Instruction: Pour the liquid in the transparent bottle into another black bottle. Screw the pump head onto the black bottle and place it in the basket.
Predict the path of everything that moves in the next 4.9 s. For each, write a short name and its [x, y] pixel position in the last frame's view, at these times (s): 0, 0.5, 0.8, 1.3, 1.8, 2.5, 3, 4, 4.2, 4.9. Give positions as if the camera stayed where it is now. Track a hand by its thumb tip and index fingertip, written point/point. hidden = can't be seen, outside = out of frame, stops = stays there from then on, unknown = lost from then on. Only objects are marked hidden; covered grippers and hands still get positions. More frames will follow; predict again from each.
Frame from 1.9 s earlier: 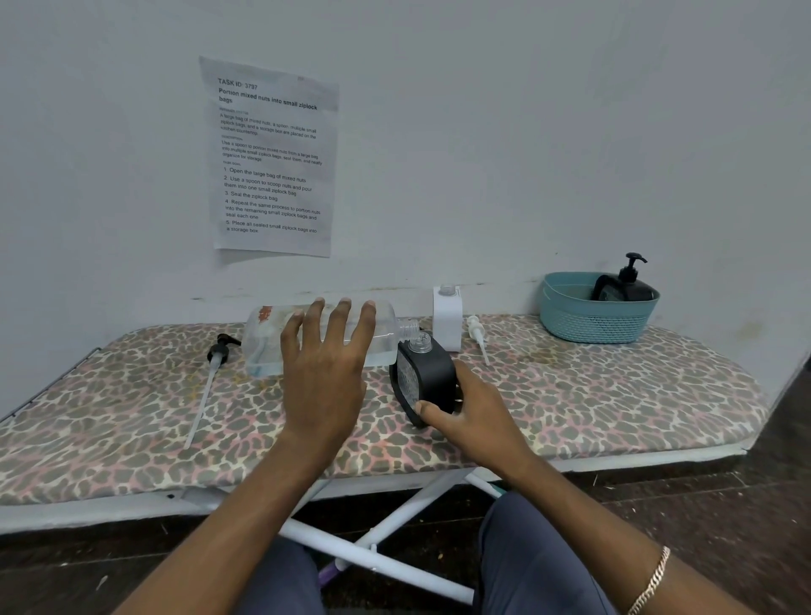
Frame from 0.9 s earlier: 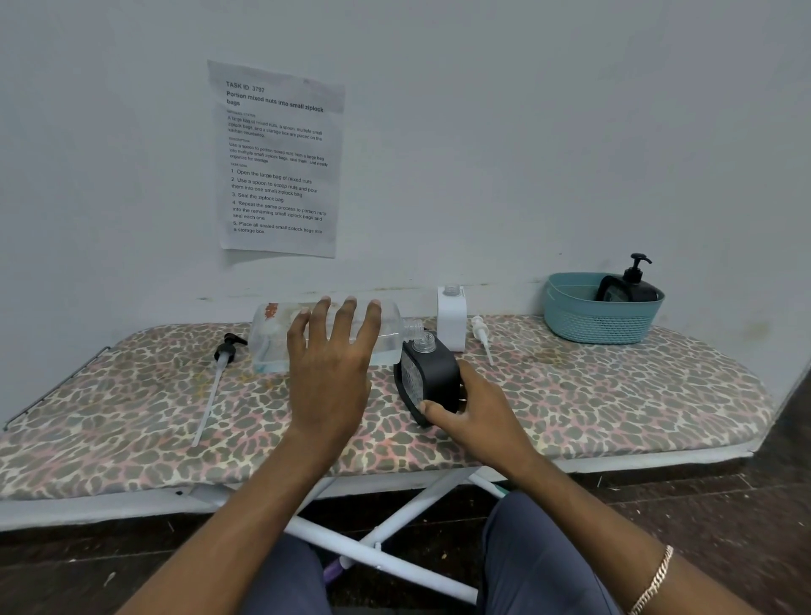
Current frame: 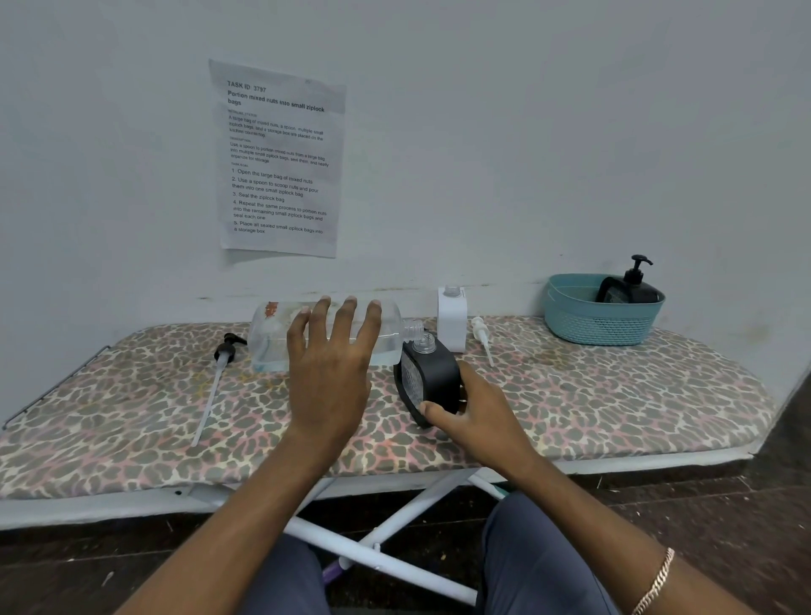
large transparent plastic bottle: [328, 335] [329, 335] [329, 334] [328, 334] [329, 334] [328, 335] [333, 343] [291, 346] stops
black square dispenser bottle: [428, 380] [429, 380] [429, 380] [428, 380] [428, 380] [428, 380] [430, 380] [412, 375] [403, 375] [383, 370]
left hand: [333, 364]/[359, 307] [334, 363]/[360, 307] [333, 364]/[359, 308] [332, 365]/[359, 307] [332, 364]/[359, 306] [332, 363]/[359, 306] [344, 372]/[356, 311] [317, 343]/[276, 316] [325, 339]/[254, 302] [406, 359]/[357, 326]
right hand: [425, 403]/[434, 370] [425, 402]/[434, 368] [424, 404]/[434, 370] [424, 403]/[434, 370] [423, 404]/[434, 369] [423, 405]/[433, 370] [425, 403]/[435, 368] [400, 403]/[417, 369] [388, 401]/[406, 371] [380, 401]/[385, 375]

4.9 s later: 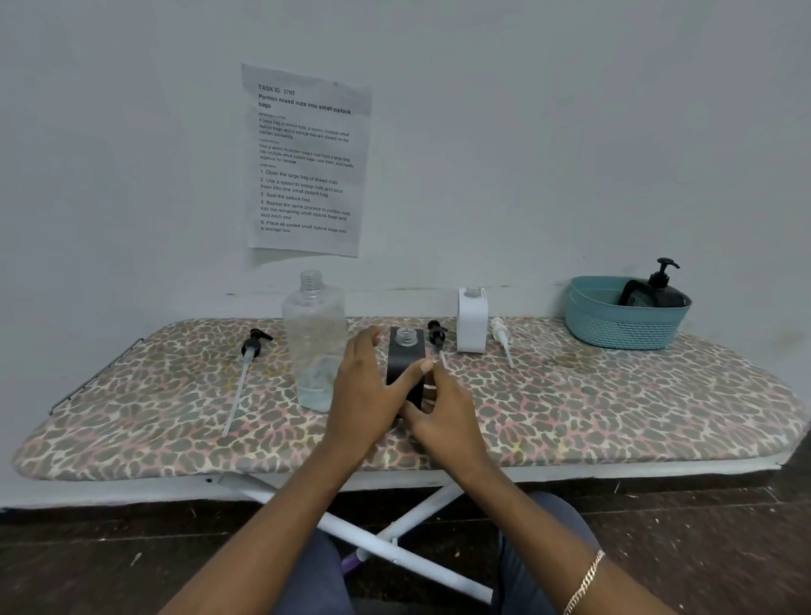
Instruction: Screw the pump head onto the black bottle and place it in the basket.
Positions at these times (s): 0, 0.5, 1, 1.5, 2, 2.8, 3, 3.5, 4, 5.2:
black pump head with short tube: [437, 336] [437, 336] [437, 336] [432, 339] [397, 245] [392, 289] [396, 309] [398, 330] stops
left hand: [429, 358]/[381, 325] [421, 383]/[391, 343] [413, 377]/[387, 351] [410, 378]/[384, 363] [410, 383]/[385, 367] stops
right hand: [402, 398]/[407, 373] [445, 356]/[433, 339] [426, 313]/[423, 303] [424, 315]/[422, 321] [401, 255]/[409, 252] [398, 304]/[401, 285] [401, 324]/[405, 302] [401, 347]/[408, 332] [414, 351]/[399, 329] [404, 344]/[393, 332]

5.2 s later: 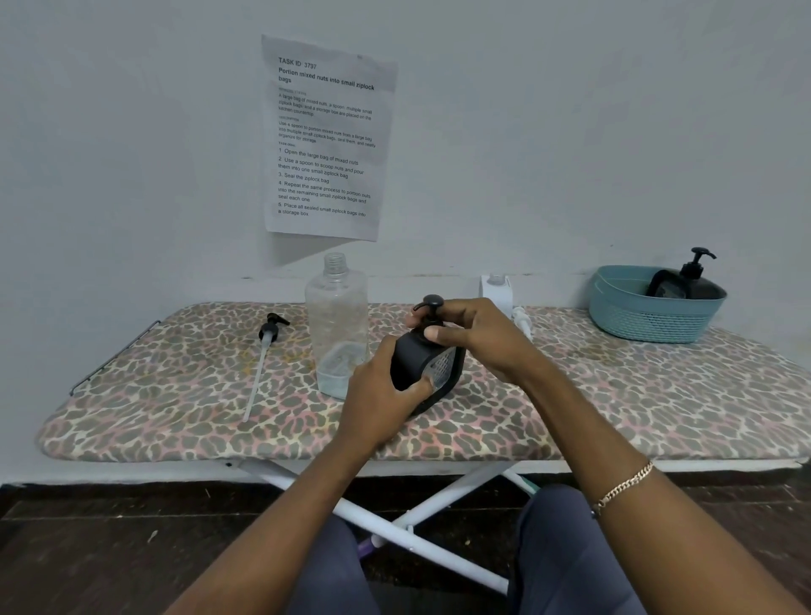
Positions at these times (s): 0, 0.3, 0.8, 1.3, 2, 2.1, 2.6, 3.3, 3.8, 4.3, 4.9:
black square dispenser bottle: [427, 368] [425, 368] [419, 366] [425, 366] [425, 365] [425, 366] [493, 337] [640, 251] [672, 238] [655, 273] [652, 284]
black pump head with short tube: [432, 318] [431, 319] [427, 316] [430, 316] [427, 317] [433, 317] [506, 283] [661, 193] [690, 193] [665, 242] [664, 262]
left hand: [431, 375]/[412, 356] [431, 374]/[411, 354] [432, 375]/[410, 359] [434, 372]/[410, 358] [427, 375]/[414, 345] [430, 375]/[417, 338] [483, 338]/[477, 299] [626, 237]/[607, 223] [652, 232]/[624, 215] [630, 284]/[633, 260] [627, 295]/[645, 283]
right hand: [430, 332]/[418, 319] [423, 334]/[421, 318] [411, 324]/[411, 320] [420, 332]/[419, 314] [420, 346]/[424, 309] [436, 353]/[433, 308] [515, 326]/[507, 300] [658, 230]/[670, 222] [675, 227]/[706, 228] [649, 265]/[684, 265] [646, 284]/[672, 286]

